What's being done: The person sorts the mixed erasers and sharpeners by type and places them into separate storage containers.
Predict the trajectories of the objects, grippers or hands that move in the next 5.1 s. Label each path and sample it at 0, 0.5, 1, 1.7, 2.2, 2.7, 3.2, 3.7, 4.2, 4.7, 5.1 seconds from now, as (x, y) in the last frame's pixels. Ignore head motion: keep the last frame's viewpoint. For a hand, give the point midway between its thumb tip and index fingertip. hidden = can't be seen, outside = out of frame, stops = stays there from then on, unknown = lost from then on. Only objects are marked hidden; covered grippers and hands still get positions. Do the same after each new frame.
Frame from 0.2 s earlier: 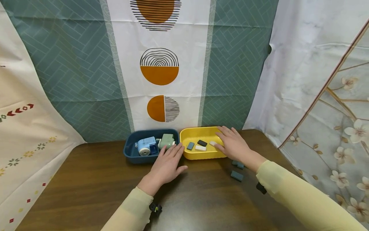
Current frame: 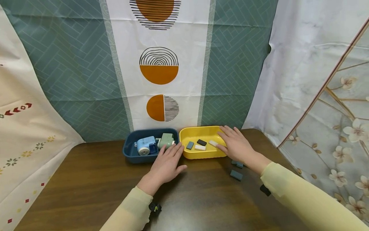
right hand: (216, 140) (222, 142) (226, 144) (232, 147) (237, 148) (242, 151) (246, 154) (249, 157) unknown

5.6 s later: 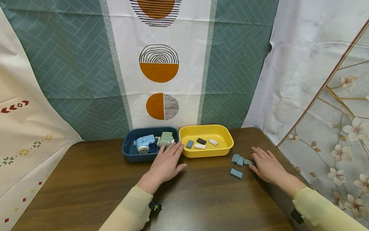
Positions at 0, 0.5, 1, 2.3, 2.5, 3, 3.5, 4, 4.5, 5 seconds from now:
gray-green eraser: (248, 162) (248, 162) (251, 161) (245, 151) (242, 150) (234, 149) (226, 147) (221, 145) (215, 142) (212, 140)
right hand: (250, 164) (251, 166) (254, 166) (248, 155) (245, 153) (237, 151) (229, 150) (224, 148) (218, 146) (216, 144)

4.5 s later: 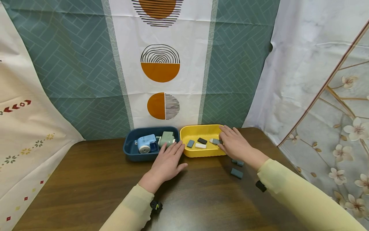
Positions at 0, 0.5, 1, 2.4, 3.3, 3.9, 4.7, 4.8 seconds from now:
right hand: (219, 145) (217, 144) (214, 144) (211, 139) (221, 142) (229, 145) (237, 149) (237, 150)

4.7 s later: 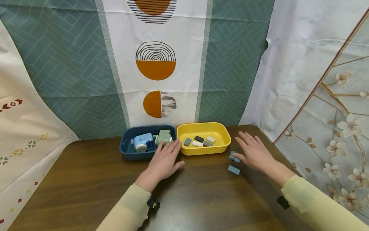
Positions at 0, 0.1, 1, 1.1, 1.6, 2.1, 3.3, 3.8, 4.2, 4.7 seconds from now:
right hand: (233, 147) (234, 147) (234, 151) (234, 151) (233, 153) (233, 155) (233, 156) (235, 155) (236, 154) (237, 152)

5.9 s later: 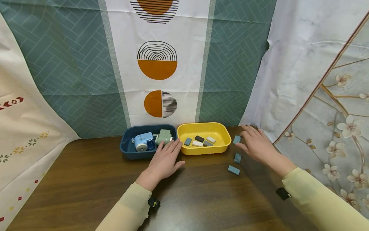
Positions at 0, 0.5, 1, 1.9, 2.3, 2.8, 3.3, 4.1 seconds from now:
blue eraser: (236, 140) (231, 138) (226, 137) (220, 137) (220, 137) (220, 138) (219, 138) hidden
right hand: (237, 141) (231, 140) (227, 139) (221, 138) stops

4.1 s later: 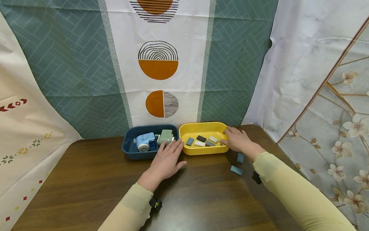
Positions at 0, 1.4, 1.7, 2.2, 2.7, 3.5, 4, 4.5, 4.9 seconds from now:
right hand: (221, 137) (223, 137) (225, 138) (231, 143) (234, 149) (235, 159) (235, 167) (236, 171) (237, 174)

